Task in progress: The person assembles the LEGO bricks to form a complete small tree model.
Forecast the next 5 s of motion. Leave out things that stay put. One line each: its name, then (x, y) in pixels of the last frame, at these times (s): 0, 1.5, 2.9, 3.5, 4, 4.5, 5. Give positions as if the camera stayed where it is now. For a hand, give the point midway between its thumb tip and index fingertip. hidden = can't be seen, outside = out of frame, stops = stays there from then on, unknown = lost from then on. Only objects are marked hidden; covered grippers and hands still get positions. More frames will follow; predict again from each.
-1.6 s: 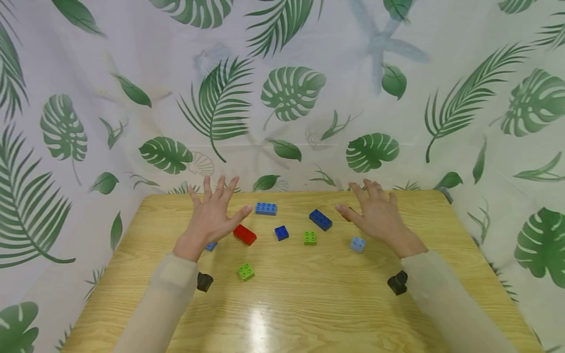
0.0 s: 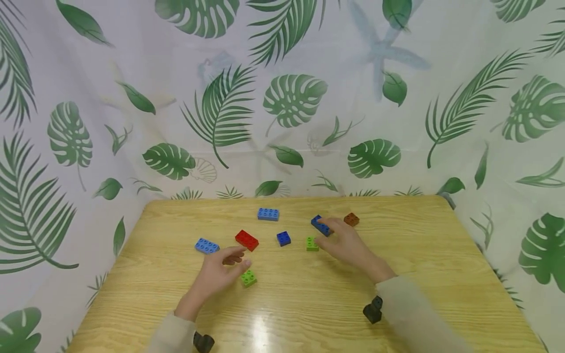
lime green square brick: (248, 278) (267, 281) (285, 279) stops
lime green square brick: (313, 243) (312, 244) (291, 272) stops
left hand: (260, 248) (280, 273) (297, 270) stops
right hand: (323, 225) (319, 237) (299, 265) (297, 268) stops

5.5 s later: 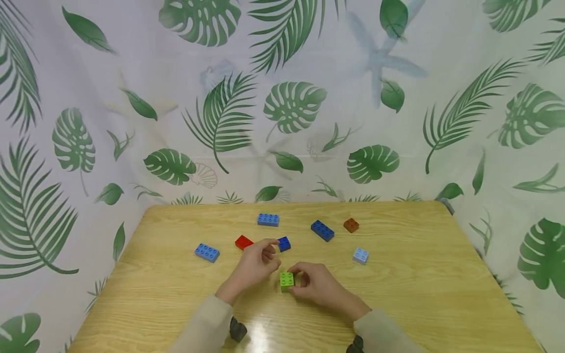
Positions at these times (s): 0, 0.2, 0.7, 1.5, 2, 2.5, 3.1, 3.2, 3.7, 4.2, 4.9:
dark blue square brick: (283, 243) (283, 243) (283, 243) (282, 246) (282, 258) (285, 271) (286, 276) stops
left hand: (289, 246) (291, 240) (292, 238) (292, 241) (291, 252) (293, 265) (295, 270) stops

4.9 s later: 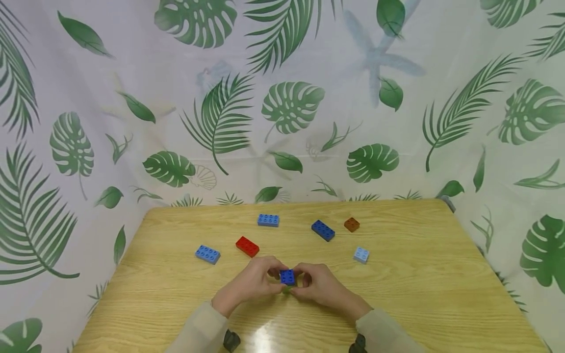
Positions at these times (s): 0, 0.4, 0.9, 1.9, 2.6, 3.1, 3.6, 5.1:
long red brick: (247, 246) (247, 246) (248, 246) (251, 250) (261, 256) (269, 265) (275, 272) (275, 274)
left hand: (296, 271) (287, 256) (266, 241) (269, 243) (279, 249) (288, 259) (293, 266) (291, 269)

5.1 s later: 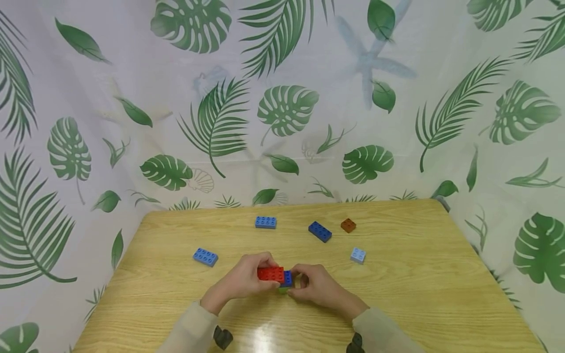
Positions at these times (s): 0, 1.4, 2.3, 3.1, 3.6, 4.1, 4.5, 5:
long dark blue brick: (320, 231) (320, 231) (320, 231) (315, 240) (309, 254) (304, 268) (299, 274) (298, 278)
right hand: (295, 277) (312, 247) (325, 225) (321, 236) (316, 249) (311, 262) (307, 267) (306, 270)

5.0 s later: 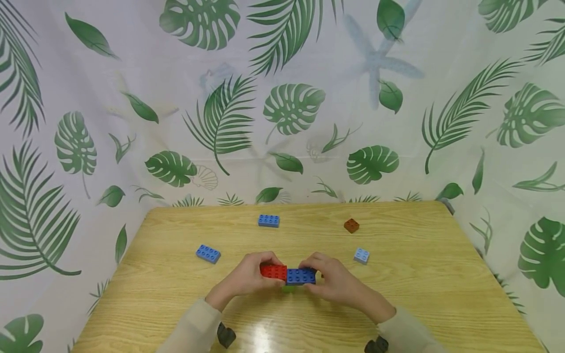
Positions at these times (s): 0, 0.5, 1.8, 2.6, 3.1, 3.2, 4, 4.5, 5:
long light blue brick: (208, 254) (208, 254) (208, 254) (208, 254) (208, 254) (208, 254) (212, 257) (215, 258) (234, 254)
left hand: (292, 268) (292, 268) (292, 268) (291, 265) (243, 238) (233, 238) (224, 248) (227, 252) (243, 249)

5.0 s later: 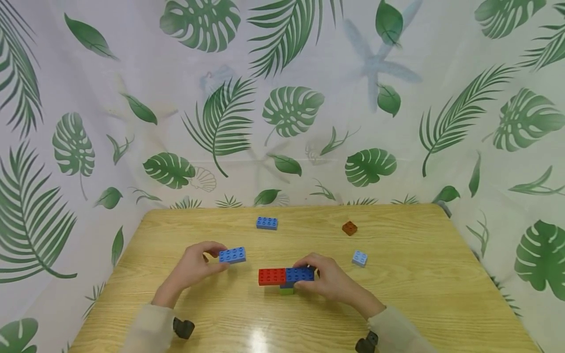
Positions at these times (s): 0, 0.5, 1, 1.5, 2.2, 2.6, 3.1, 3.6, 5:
long light blue brick: (232, 256) (257, 259) (272, 266) (277, 271) stops
left hand: (241, 251) (264, 255) (279, 261) (284, 265) (284, 266) stops
right hand: (301, 268) (301, 267) (302, 267) (302, 267) (302, 267) (295, 264) (292, 264) (292, 264) (356, 249)

